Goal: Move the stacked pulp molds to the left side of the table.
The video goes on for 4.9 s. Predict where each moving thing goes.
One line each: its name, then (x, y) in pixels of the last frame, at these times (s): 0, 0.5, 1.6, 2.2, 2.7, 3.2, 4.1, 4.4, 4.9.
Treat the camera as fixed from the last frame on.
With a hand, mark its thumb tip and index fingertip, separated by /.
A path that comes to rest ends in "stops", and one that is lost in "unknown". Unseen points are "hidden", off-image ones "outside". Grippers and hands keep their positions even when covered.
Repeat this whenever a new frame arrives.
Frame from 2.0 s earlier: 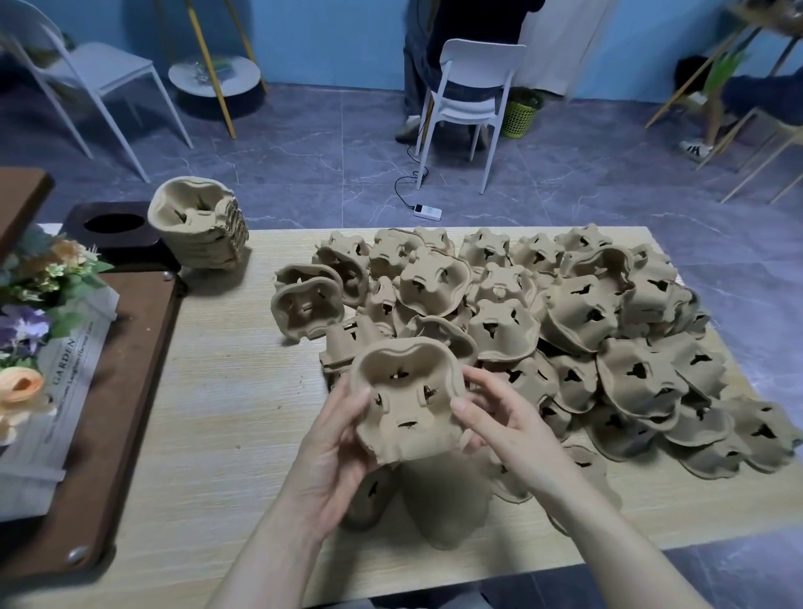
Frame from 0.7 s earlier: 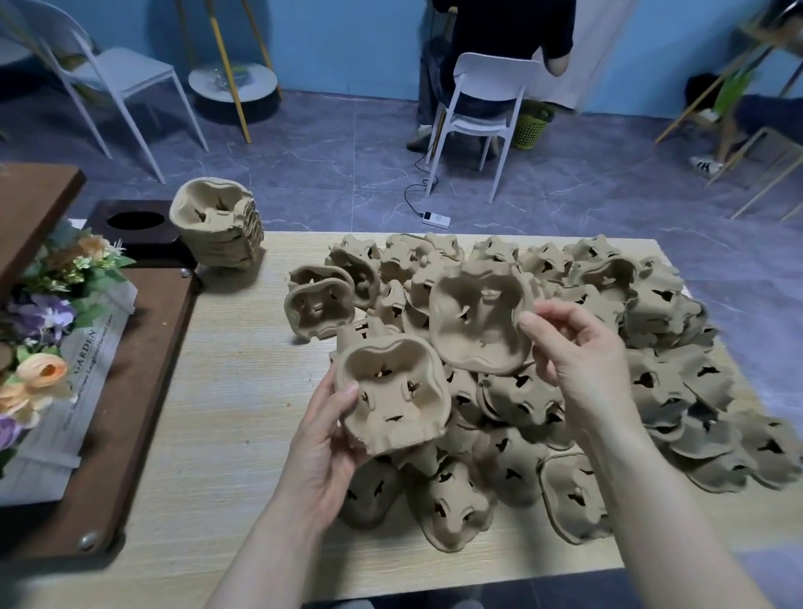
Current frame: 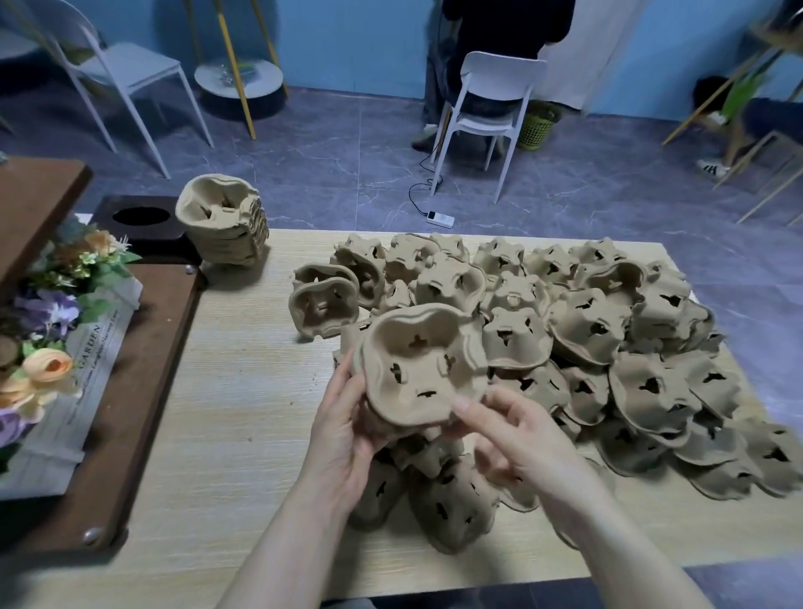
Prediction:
stack of pulp molds: (404, 408) (407, 424) (429, 397) (398, 341) (340, 417) (274, 523) (279, 518) (285, 510) (285, 505)
brown pulp mold: (423, 364) (439, 398) (429, 379) hidden hidden hidden hidden hidden hidden
brown pulp mold: hidden hidden hidden (380, 415) (380, 415) (380, 415) (376, 407) (386, 412) (389, 429)
left hand: (374, 366)/(375, 337) (392, 382)/(397, 351) (389, 376)/(398, 355) (372, 341)/(383, 319) (293, 426)/(310, 373) (237, 518)/(245, 501) (293, 544)/(203, 471) (304, 545)/(230, 446) (291, 533)/(237, 442)
right hand: (452, 399)/(451, 413) (464, 350)/(479, 361) (481, 375)/(490, 390) (440, 343)/(433, 337) (397, 443)/(380, 401) (392, 426)/(393, 400) (360, 416)/(375, 368) (377, 424)/(387, 386) (393, 425)/(400, 423)

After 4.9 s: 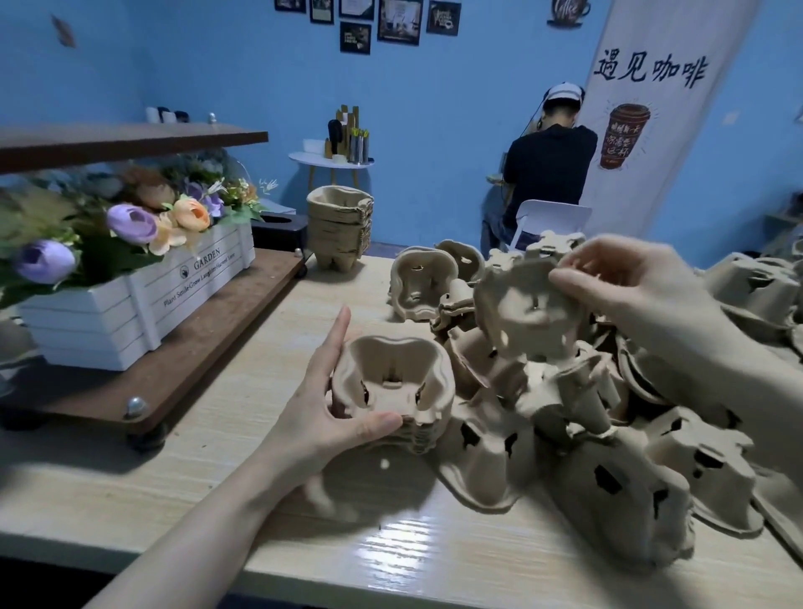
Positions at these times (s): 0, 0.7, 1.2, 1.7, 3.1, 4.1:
stack of pulp molds: (393, 390) (395, 406) (386, 399) (372, 373) (383, 388) (383, 381)
brown pulp mold: (532, 308) (398, 346) (387, 373) hidden hidden hidden
brown pulp mold: (486, 450) (486, 450) (486, 450) (478, 449) (389, 305) (400, 309)
left hand: (399, 424)/(351, 300) (413, 428)/(339, 298) (411, 431)/(328, 295) (388, 405)/(332, 295) (398, 413)/(330, 293) (398, 414)/(330, 291)
right hand: (548, 274)/(554, 276) (443, 364)/(447, 360) (434, 411)/(421, 401) (461, 421)/(458, 395) (419, 323)/(397, 295) (445, 285)/(437, 286)

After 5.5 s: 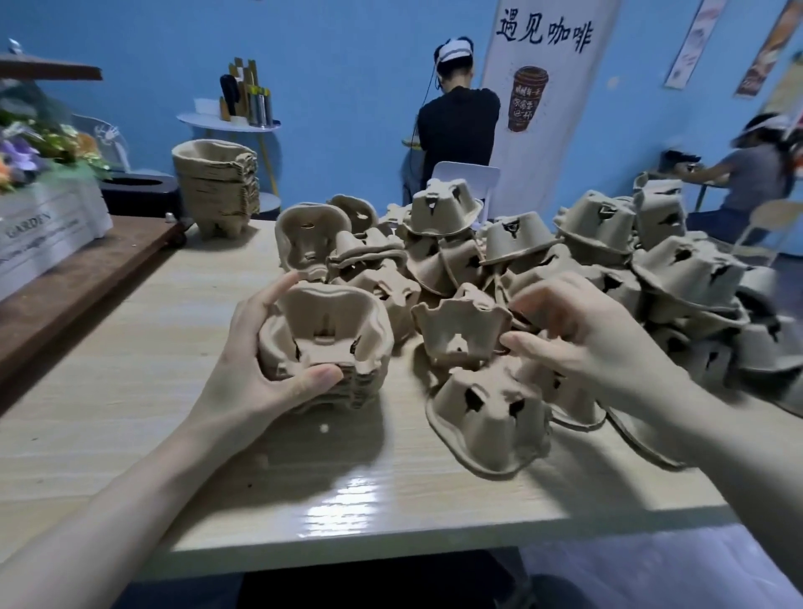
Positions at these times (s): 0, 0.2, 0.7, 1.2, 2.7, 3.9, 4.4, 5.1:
stack of pulp molds: (326, 344) (319, 347) (328, 349) (327, 368) (327, 341) (325, 342) (329, 344) (322, 367)
brown pulp mold: (462, 329) (461, 331) (415, 269) (332, 309) hidden hidden hidden hidden
brown pulp mold: (489, 418) (489, 418) (489, 418) (489, 418) (460, 393) (458, 368) (383, 276) (334, 308)
left hand: (330, 374)/(301, 271) (323, 377)/(294, 278) (337, 382)/(299, 270) (344, 383)/(281, 265) (329, 370)/(294, 271) (322, 367)/(293, 268) (331, 373)/(290, 268) (330, 365)/(263, 254)
right hand: (500, 342)/(505, 317) (468, 338)/(470, 315) (452, 290)/(451, 285) (376, 331)/(363, 317) (459, 389)/(459, 314) (499, 374)/(476, 337) (421, 270)/(421, 255) (349, 345)/(342, 326)

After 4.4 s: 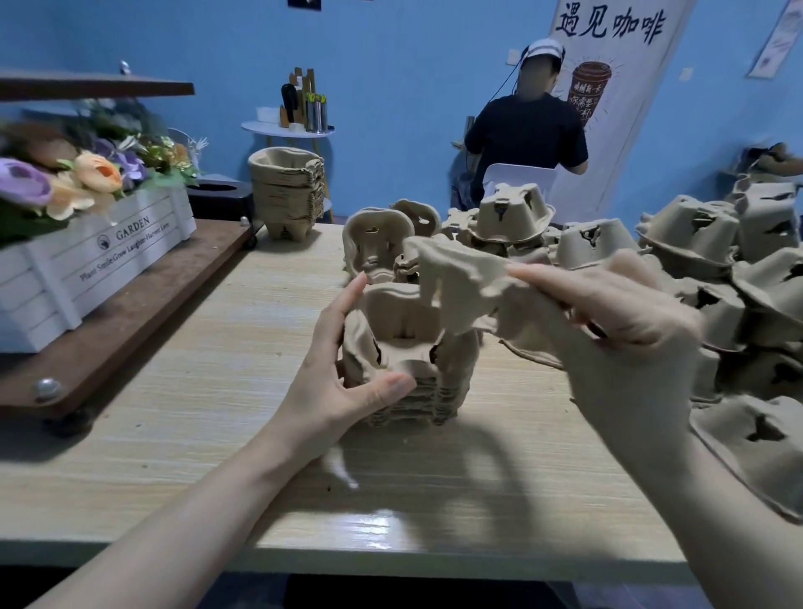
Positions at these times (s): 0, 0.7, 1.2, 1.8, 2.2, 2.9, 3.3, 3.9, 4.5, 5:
stack of pulp molds: (409, 354) (404, 377) (412, 354) (449, 370) (499, 360) (495, 368) (498, 367) (496, 366) (497, 385) (500, 365)
brown pulp mold: (464, 286) (411, 316) hidden hidden hidden hidden hidden hidden hidden hidden
brown pulp mold: (641, 416) (641, 416) (641, 416) (649, 409) (628, 382) (636, 399) (644, 372) (630, 284) (525, 323) hidden
brown pulp mold: (634, 304) (634, 304) (634, 304) (634, 304) (634, 304) (758, 362) (760, 368) (765, 384) stops
left hand: (415, 384)/(370, 275) (419, 378)/(346, 261) (413, 388)/(375, 278) (447, 404)/(423, 296) (499, 380)/(475, 292) (495, 394)/(468, 291) (509, 393)/(468, 287) (503, 392)/(467, 286) (512, 391)/(442, 270) (507, 385)/(466, 284)
right hand: (518, 283)/(518, 268) (435, 357)/(425, 336) (510, 366)/(495, 339) (631, 391)/(637, 350) (606, 383)/(649, 296) (641, 383)/(644, 352) (660, 368)/(672, 343) (655, 302)/(688, 289) (578, 353)/(566, 347) (723, 376)/(709, 346)

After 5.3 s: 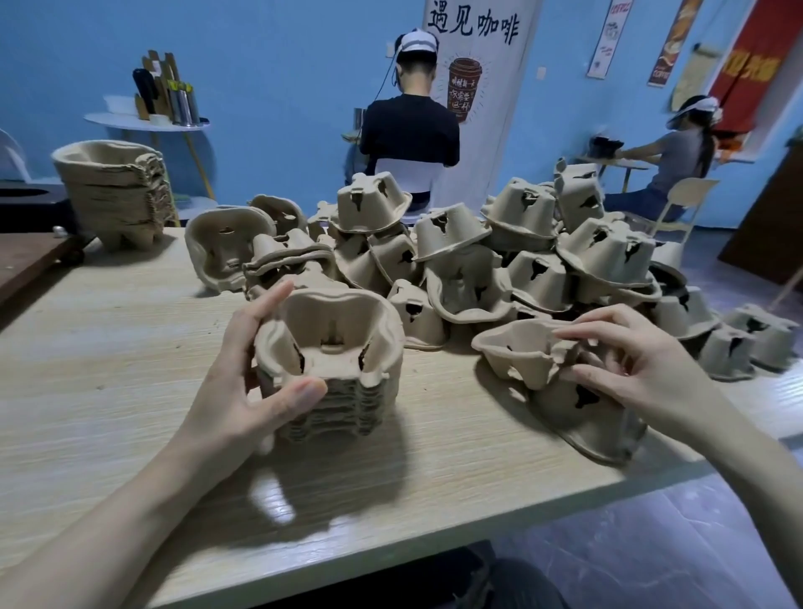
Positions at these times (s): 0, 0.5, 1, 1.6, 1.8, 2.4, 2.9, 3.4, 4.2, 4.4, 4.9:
stack of pulp molds: (330, 360) (330, 362) (328, 363) (329, 383) (325, 386) (331, 359) stops
brown pulp mold: (527, 350) (497, 325) (333, 241) (255, 306) (269, 326) hidden hidden hidden hidden hidden hidden
brown pulp mold: (590, 414) (590, 414) (590, 414) (590, 414) (590, 414) (590, 414) (558, 412) (490, 398) (485, 418) (468, 391) (458, 367)
left hand: (317, 384)/(297, 279) (320, 380)/(298, 280) (328, 381)/(294, 278) (340, 385)/(271, 267) (330, 381)/(263, 259) (327, 387)/(298, 285) (331, 391)/(298, 286) (331, 393)/(299, 288) (324, 391)/(299, 287) (325, 390)/(298, 287) (330, 392)/(299, 287)
right hand: (561, 378)/(550, 343) (542, 322)/(538, 311) (437, 289)/(433, 274) (381, 337)/(367, 331) (376, 351)/(362, 346) (491, 370)/(496, 340) (546, 411)/(556, 372) (502, 366)/(513, 337) (491, 410)/(489, 377) (468, 409)/(476, 360) (475, 390)/(480, 339)

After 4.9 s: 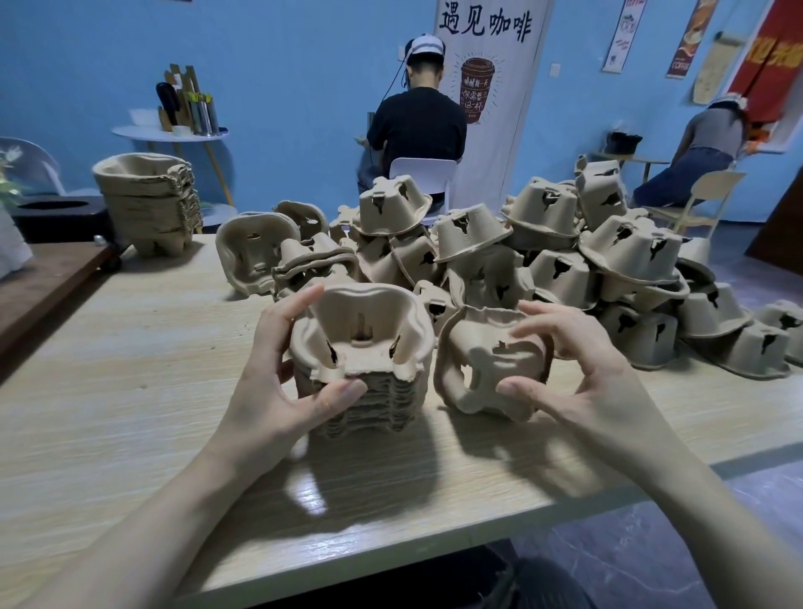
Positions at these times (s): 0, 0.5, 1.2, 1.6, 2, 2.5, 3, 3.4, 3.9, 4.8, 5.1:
stack of pulp molds: (363, 357) (362, 357) (360, 364) (355, 347) (363, 335) (368, 330) (365, 335) (365, 335) (364, 364) (364, 335) (363, 334)
brown pulp mold: (492, 362) (517, 350) (287, 258) (268, 255) hidden hidden hidden hidden hidden hidden hidden
brown pulp mold: (470, 232) (470, 232) (470, 232) (470, 232) (470, 232) (470, 232) (472, 192) (435, 224) (372, 316) hidden hidden
left hand: (364, 388)/(329, 288) (364, 385)/(329, 287) (370, 387)/(303, 268) (360, 385)/(289, 261) (378, 368)/(332, 251) (379, 362)/(333, 268) (375, 357)/(330, 269) (372, 357)/(318, 254) (374, 359)/(307, 256) (370, 359)/(329, 268) (368, 359)/(326, 262)
right hand: (503, 387)/(506, 337) (538, 362)/(532, 301) (441, 320)/(423, 318) (432, 351)/(404, 338) (416, 382)/(396, 349) (509, 245)/(502, 214) (517, 202)/(518, 192) (472, 195)/(476, 184) (409, 267)/(402, 268) (512, 264)/(503, 236) (498, 260)/(483, 244)

